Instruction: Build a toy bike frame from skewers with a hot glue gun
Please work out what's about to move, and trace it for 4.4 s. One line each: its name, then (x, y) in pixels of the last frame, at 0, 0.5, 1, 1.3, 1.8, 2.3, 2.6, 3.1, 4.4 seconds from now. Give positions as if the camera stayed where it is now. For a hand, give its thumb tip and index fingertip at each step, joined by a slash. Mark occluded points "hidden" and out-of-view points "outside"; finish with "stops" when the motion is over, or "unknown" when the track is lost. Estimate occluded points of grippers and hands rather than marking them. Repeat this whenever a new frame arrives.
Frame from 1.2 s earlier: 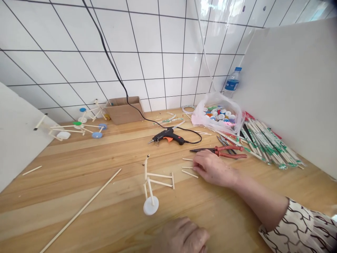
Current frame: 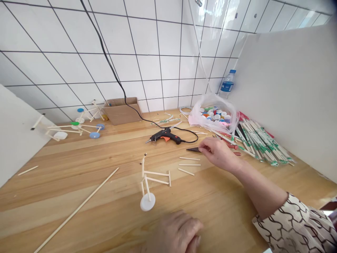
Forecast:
right hand: (201, 149)/(200, 153) (189, 168)/(190, 171) (191, 165)/(192, 168) (191, 164)/(191, 167) (191, 164)/(192, 167) (191, 164)/(192, 167) (191, 164)/(192, 167) (194, 160)/(193, 164) unknown

